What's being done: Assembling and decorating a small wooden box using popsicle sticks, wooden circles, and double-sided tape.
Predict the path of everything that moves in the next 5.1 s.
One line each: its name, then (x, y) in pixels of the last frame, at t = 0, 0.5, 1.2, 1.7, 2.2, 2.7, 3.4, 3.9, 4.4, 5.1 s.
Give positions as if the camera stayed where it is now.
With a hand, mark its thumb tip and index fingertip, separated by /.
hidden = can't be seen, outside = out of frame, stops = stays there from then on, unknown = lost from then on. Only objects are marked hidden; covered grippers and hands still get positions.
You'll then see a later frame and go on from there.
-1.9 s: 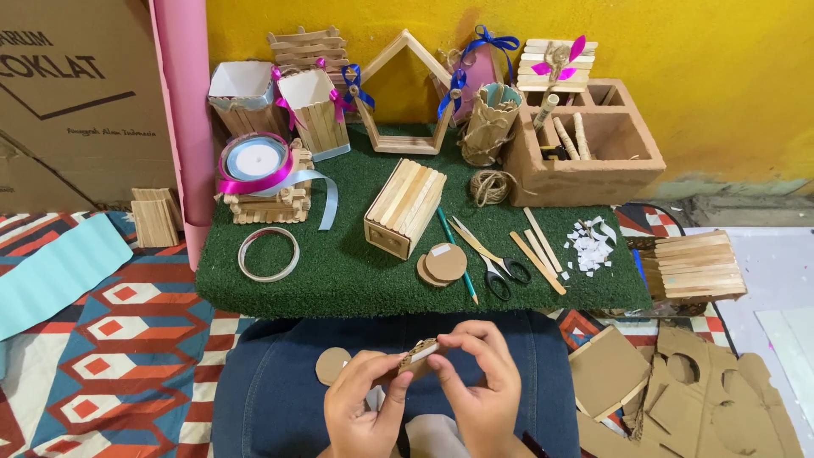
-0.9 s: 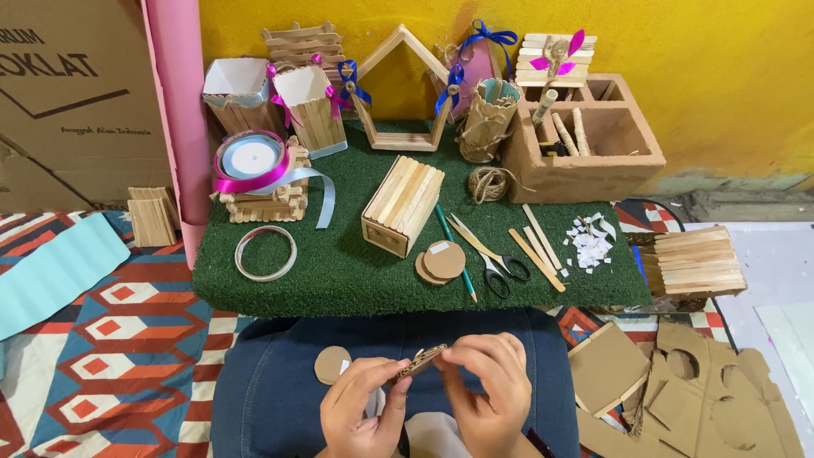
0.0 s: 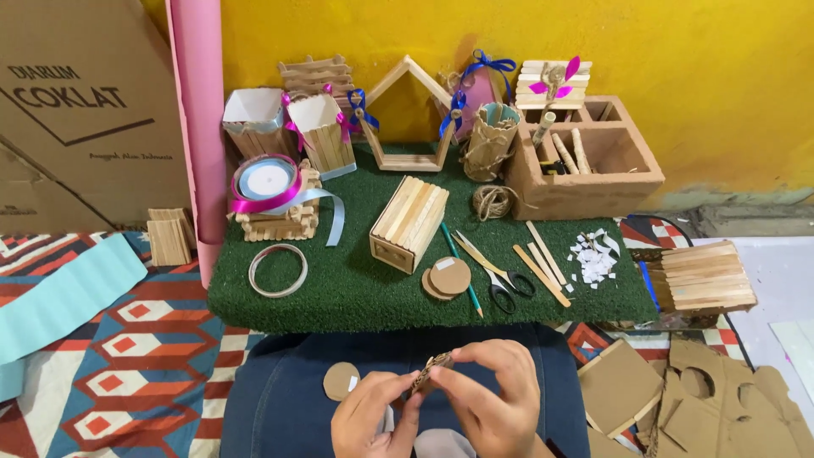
cardboard wheel with stick cross: (429, 373) (433, 376) (427, 380) (416, 389) (419, 390) (421, 393) (412, 389) stops
left hand: (420, 401)/(417, 380) (422, 399)/(419, 383) (416, 398)/(413, 379) (418, 396)/(415, 379) (421, 398)/(418, 381) (423, 399)/(421, 386) (429, 388)/(432, 373) (421, 386)/(425, 368) (424, 387)/(429, 369) (426, 390)/(432, 374)
right hand: (439, 385)/(435, 374) (435, 389)/(433, 380) (440, 383)/(448, 364) (433, 394)/(435, 389) (437, 395)/(438, 394) (437, 394)/(436, 391) (435, 387)/(440, 380) (437, 383)/(438, 378) (439, 380)/(439, 372) (440, 383)/(439, 380)

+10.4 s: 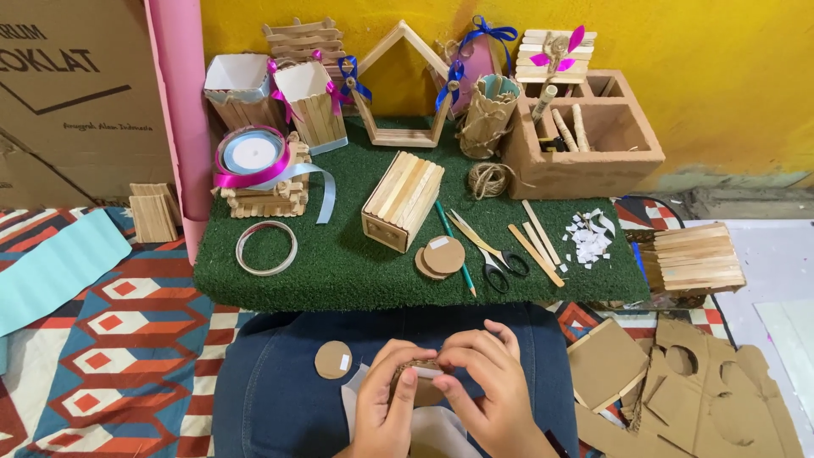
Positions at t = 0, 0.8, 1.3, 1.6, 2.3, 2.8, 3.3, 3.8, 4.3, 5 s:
cardboard wheel with stick cross: (421, 380) (420, 355) (427, 346) (426, 345) (422, 347) stops
white tape backing strip: (429, 373) (426, 340) hidden hidden hidden (427, 345) stops
left hand: (414, 370)/(435, 358) (409, 354)/(429, 327) (420, 365)/(421, 354) (419, 363)/(422, 356) (417, 363)/(417, 356) (413, 357)/(415, 352) (419, 367)/(419, 355) (414, 363)/(413, 350) (432, 374)/(419, 364) (419, 374)/(414, 354)
right hand: (434, 377)/(439, 374) (443, 360)/(441, 341) (432, 360)/(432, 350) (433, 350)/(432, 344) (429, 350)/(425, 344) (433, 351)/(432, 349) (432, 357)/(428, 354) (433, 359)/(434, 350) (430, 368)/(435, 362) (433, 383)/(424, 355)

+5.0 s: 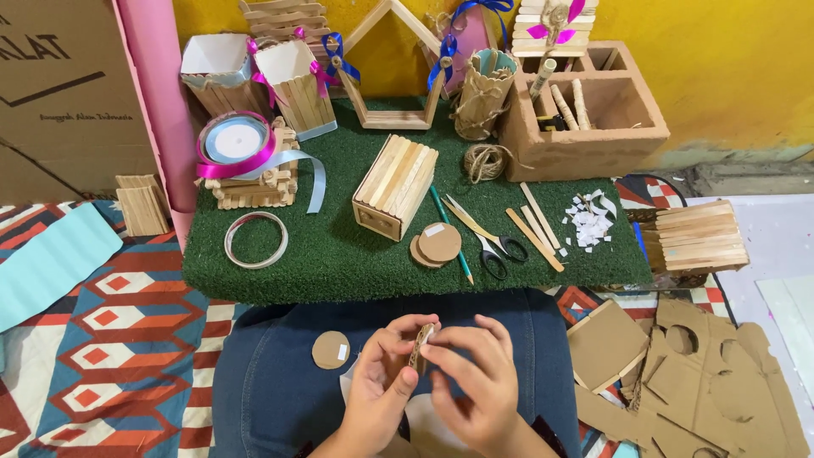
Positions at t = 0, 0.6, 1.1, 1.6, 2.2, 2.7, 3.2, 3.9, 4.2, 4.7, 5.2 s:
cardboard wheel with stick cross: (420, 347) (420, 353) (414, 360) (414, 365) (409, 358) (408, 358) (413, 358) (412, 356) (414, 358) (415, 361) (419, 352)
white tape backing strip: (425, 336) hidden hidden hidden hidden hidden hidden hidden hidden hidden (450, 331)
left hand: (418, 372)/(413, 351) (417, 384)/(412, 362) (436, 394)/(427, 378) (429, 397)/(429, 385) (429, 388)/(420, 377) (423, 383)/(422, 372) (426, 397)/(408, 372) (428, 385)/(417, 379) (428, 393)/(409, 376) (429, 390)/(413, 380) (394, 365)/(412, 308)
right hand: (433, 380)/(423, 353) (433, 373)/(429, 356) (435, 386)/(440, 382) (430, 386)/(435, 377) (433, 382)/(435, 381) (433, 384)/(437, 377) (428, 382)/(429, 373) (428, 380)/(433, 376) (430, 380)/(433, 378) (431, 383)/(434, 377) (466, 342)/(463, 337)

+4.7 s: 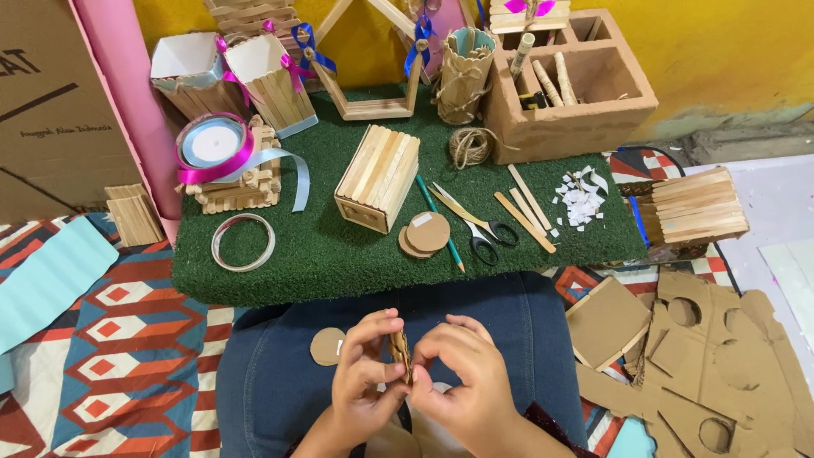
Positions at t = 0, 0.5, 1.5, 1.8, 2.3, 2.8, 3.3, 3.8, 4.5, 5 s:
cardboard wheel with stick cross: (401, 355) (405, 345) (376, 296) (384, 295) (408, 290) (431, 279) (448, 269) (399, 247) (432, 262) (396, 271)
popsicle stick box: (376, 178) (376, 178) (376, 178) (376, 178) (376, 178) (376, 178) (369, 180) (355, 193) (343, 204) (349, 208)
left hand: (417, 382)/(400, 374) (378, 360)/(398, 301) (375, 302)/(367, 267) (399, 318)/(369, 275) (390, 301)/(384, 282) (437, 317)/(388, 261) (389, 225)/(318, 179) (352, 235)/(319, 196) (355, 258)/(298, 204) (367, 268)/(307, 211)
right hand: (417, 376)/(419, 370) (453, 332)/(450, 328) (428, 336)/(433, 300) (402, 318)/(403, 301) (398, 321)/(420, 260) (420, 308)/(443, 255) (434, 298)/(461, 244) (387, 280)/(402, 221) (455, 280)/(415, 239) (390, 309)/(395, 249)

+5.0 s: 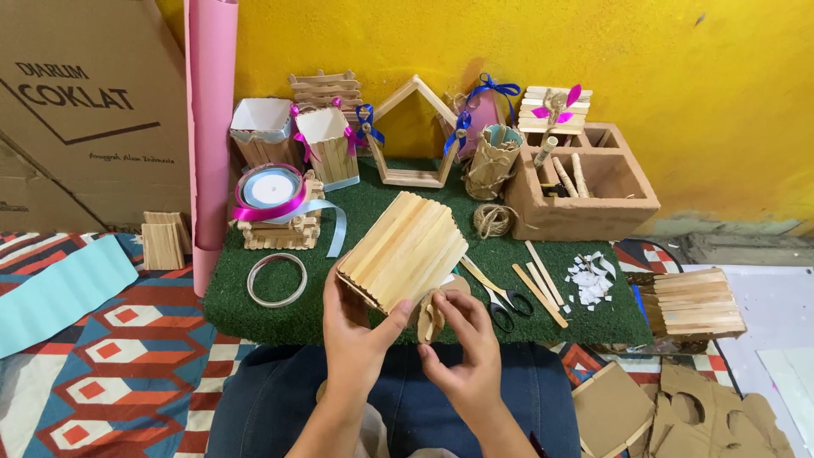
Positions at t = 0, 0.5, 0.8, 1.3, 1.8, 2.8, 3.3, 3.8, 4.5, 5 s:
cardboard wheel with stick cross: (430, 317) (429, 315) (429, 314) (431, 314) (397, 306) (394, 321) (380, 298) (379, 296) (379, 290) (379, 288)
popsicle stick box: (402, 256) (407, 256) (408, 256) (408, 256) (400, 250) (414, 272) (388, 253) (388, 251) stops
left hand: (408, 310)/(362, 254) (409, 310)/(365, 255) (409, 311)/(365, 256) (411, 312)/(368, 257) (383, 292)/(358, 231) (389, 329)/(369, 232) (377, 303)/(341, 219) (379, 295)/(345, 226) (379, 293)/(348, 218) (380, 284)/(349, 219)
right hand: (420, 352)/(431, 297) (419, 346)/(431, 297) (418, 346)/(431, 297) (419, 345)/(432, 297) (440, 323)/(467, 280) (430, 315)/(455, 238) (413, 283)/(423, 221) (414, 280)/(424, 218) (418, 277)/(423, 215) (416, 269)/(423, 210)

